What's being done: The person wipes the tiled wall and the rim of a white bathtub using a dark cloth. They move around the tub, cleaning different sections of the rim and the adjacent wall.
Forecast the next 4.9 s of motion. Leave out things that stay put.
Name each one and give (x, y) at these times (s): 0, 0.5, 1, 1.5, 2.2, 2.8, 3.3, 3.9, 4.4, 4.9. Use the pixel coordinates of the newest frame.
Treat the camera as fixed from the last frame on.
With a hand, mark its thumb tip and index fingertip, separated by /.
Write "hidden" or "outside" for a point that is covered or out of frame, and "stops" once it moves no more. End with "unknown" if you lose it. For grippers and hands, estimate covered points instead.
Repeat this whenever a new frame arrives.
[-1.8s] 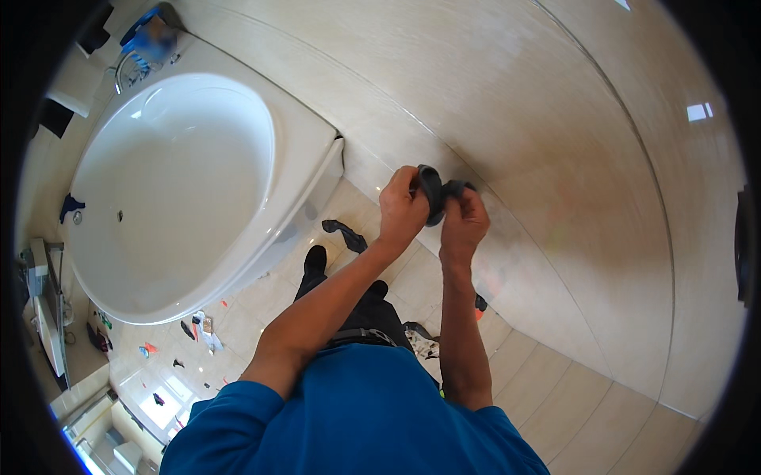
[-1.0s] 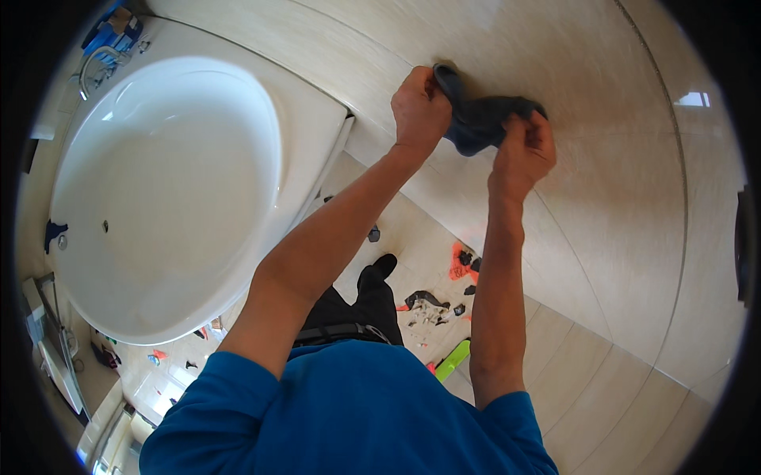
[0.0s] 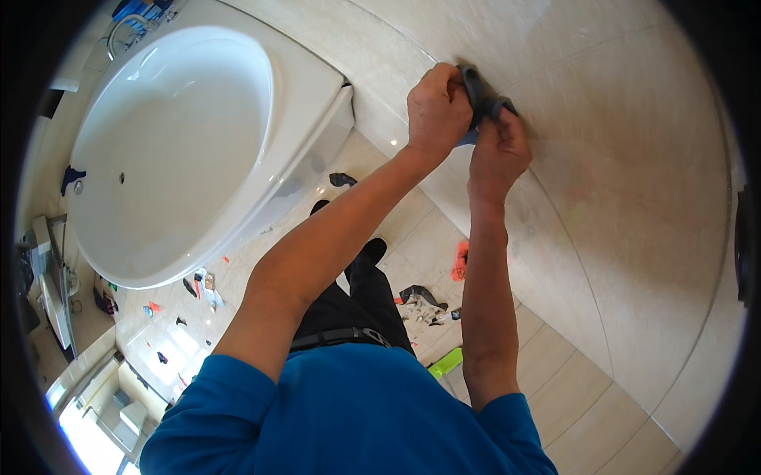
dark gray cloth: (483, 104) (475, 112) (485, 92) (467, 94) (466, 68) (465, 60) (467, 76) (453, 70) stops
left hand: (455, 87)/(459, 84) (454, 103)/(456, 97) (460, 70)/(461, 65) (450, 82)/(450, 75) (442, 57)/(442, 49) (462, 76)/(453, 61) (448, 64)/(446, 58) (434, 61)/(431, 51) (428, 42)/(426, 36) (439, 57)/(436, 54)
right hand: (488, 116)/(489, 104) (479, 129)/(481, 118) (480, 111)/(491, 103) (461, 112)/(473, 100) (459, 90)/(474, 79) (469, 87)/(480, 73) (468, 93)/(481, 81) (451, 88)/(470, 72) (460, 81)/(487, 63) (451, 89)/(477, 74)

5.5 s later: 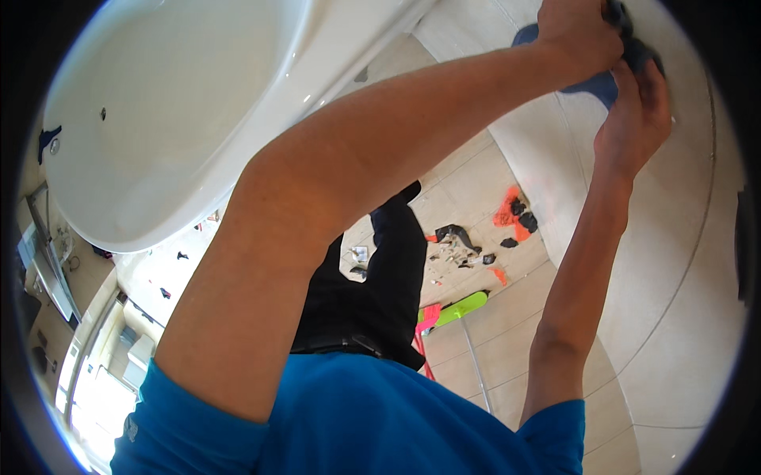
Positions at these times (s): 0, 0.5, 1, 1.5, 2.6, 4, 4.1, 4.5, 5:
dark gray cloth: (625, 52) (595, 60) (571, 67) (582, 70) (569, 16) (498, 41) (495, 47) (496, 28) (513, 38)
left hand: (609, 22)/(607, 13) (583, 38)/(580, 27) (558, 50)/(560, 41) (570, 52)/(573, 44) outside (506, 5)/outside (499, 17)/(492, 9) outside (521, 15)/(514, 7)
right hand: (619, 63)/(640, 55) (586, 71)/(605, 60) (563, 79)/(582, 73) (569, 77)/(589, 75) (564, 18)/(587, 12) (502, 54)/(513, 45) (502, 57)/(512, 49) (498, 44)/(514, 37) (515, 48)/(535, 46)

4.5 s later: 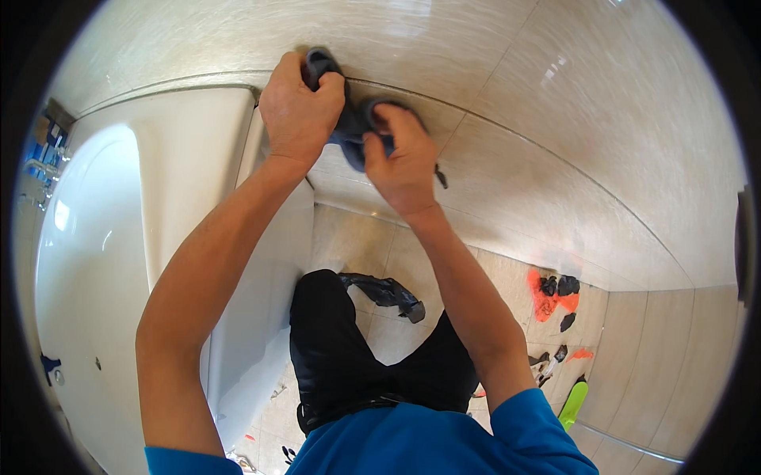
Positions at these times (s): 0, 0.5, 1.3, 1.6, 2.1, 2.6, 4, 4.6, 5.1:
dark gray cloth: (352, 119) (371, 109) (376, 146) (396, 129) (399, 149) (407, 155) (475, 170) (501, 192) (547, 202)
left hand: (327, 76)/(315, 79) (350, 74)/(340, 74) (366, 110)/(364, 98) (380, 103)/(382, 93) (385, 127)/(389, 124) (391, 134)/(399, 128) (438, 151)/(436, 126) (480, 194)/(480, 161) (521, 196)/(534, 169)
right hand: (371, 136)/(375, 110) (384, 119)/(398, 93) (381, 163)/(387, 147) (407, 140)/(415, 126) (406, 160)/(410, 148) (419, 162)/(424, 152) (505, 169)/(514, 163) (526, 194)/(534, 192) (573, 197)/(578, 198)

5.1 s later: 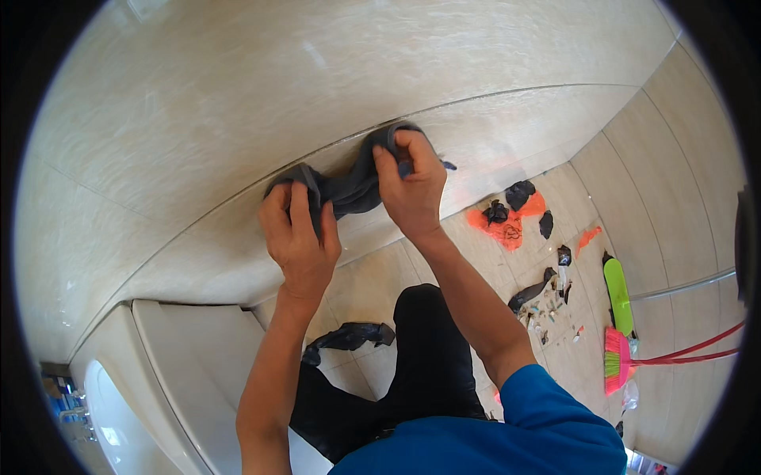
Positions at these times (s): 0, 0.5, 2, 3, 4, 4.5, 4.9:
dark gray cloth: (350, 188) (387, 194) (422, 219) (359, 251) (297, 271) (264, 290) (284, 278)
left hand: (324, 206)/(300, 181) (364, 212)/(361, 180) (432, 235)/(411, 211) (339, 252)/(333, 247) (271, 276)/(271, 274) (245, 292)/(244, 288) (257, 280)/(256, 276)
right hand: (379, 152)/(386, 146) (429, 167)/(435, 165) (448, 206)/(441, 203) (369, 235)/(361, 228) (315, 256)/(312, 251) (285, 273)/(286, 273) (304, 258)/(308, 257)

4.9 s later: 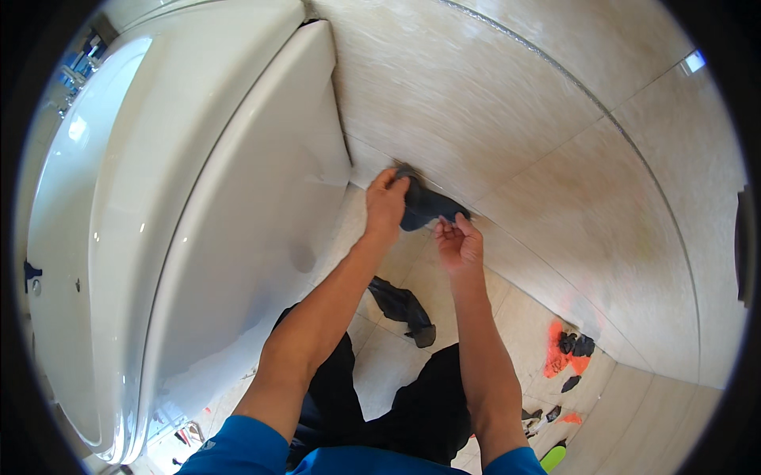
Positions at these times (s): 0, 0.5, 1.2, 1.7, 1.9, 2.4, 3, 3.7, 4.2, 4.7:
dark gray cloth: (424, 204) (419, 211) (166, 192) (216, 70) (218, 87) (213, 66) (223, 29) (223, 66) (218, 70) (253, 55)
left hand: (406, 176)/(408, 171) (398, 199)/(398, 193) (127, 235)/(127, 210) (160, 145)/(150, 97) (161, 170)/(150, 121) (167, 171)/(157, 126) (172, 165)/(170, 135) (154, 174)/(144, 127) (149, 188)/(144, 138) (143, 189)/(145, 153)
right hand: (456, 213)/(458, 214) (445, 213)/(445, 212) (189, 217)/(173, 177) (187, 98)/(194, 79) (183, 119)/(187, 92) (189, 88)/(189, 69) (204, 38)/(210, 32) (210, 80)/(219, 60) (206, 88)/(212, 63) (260, 68)/(280, 44)

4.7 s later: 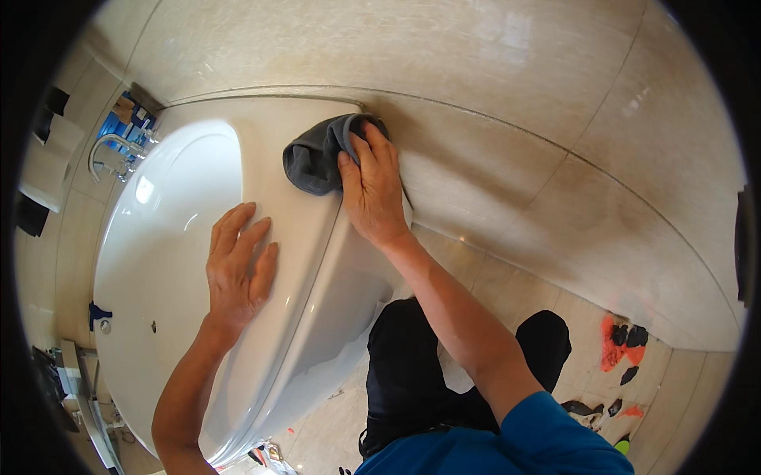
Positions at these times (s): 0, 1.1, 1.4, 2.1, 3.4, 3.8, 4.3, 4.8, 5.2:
dark gray cloth: (329, 151) (305, 197) (294, 221) (307, 199) (318, 246) (310, 238) (316, 235) (323, 260) (332, 282)
left hand: (266, 250)/(263, 225) (248, 243)/(246, 217) (247, 240)/(240, 208) (268, 255)/(242, 207) (292, 270)/(278, 230) (277, 261)/(267, 225) (280, 256)/(274, 220) (301, 256)/(291, 221) (313, 257)/(315, 233)
right hand: (339, 162)/(345, 140) (296, 217)/(293, 197) (284, 253)/(282, 231) (300, 219)/(295, 199) (299, 268)/(305, 239) (285, 258)/(296, 231) (295, 256)/(301, 228) (308, 288)/(317, 261) (319, 315)/(326, 285)

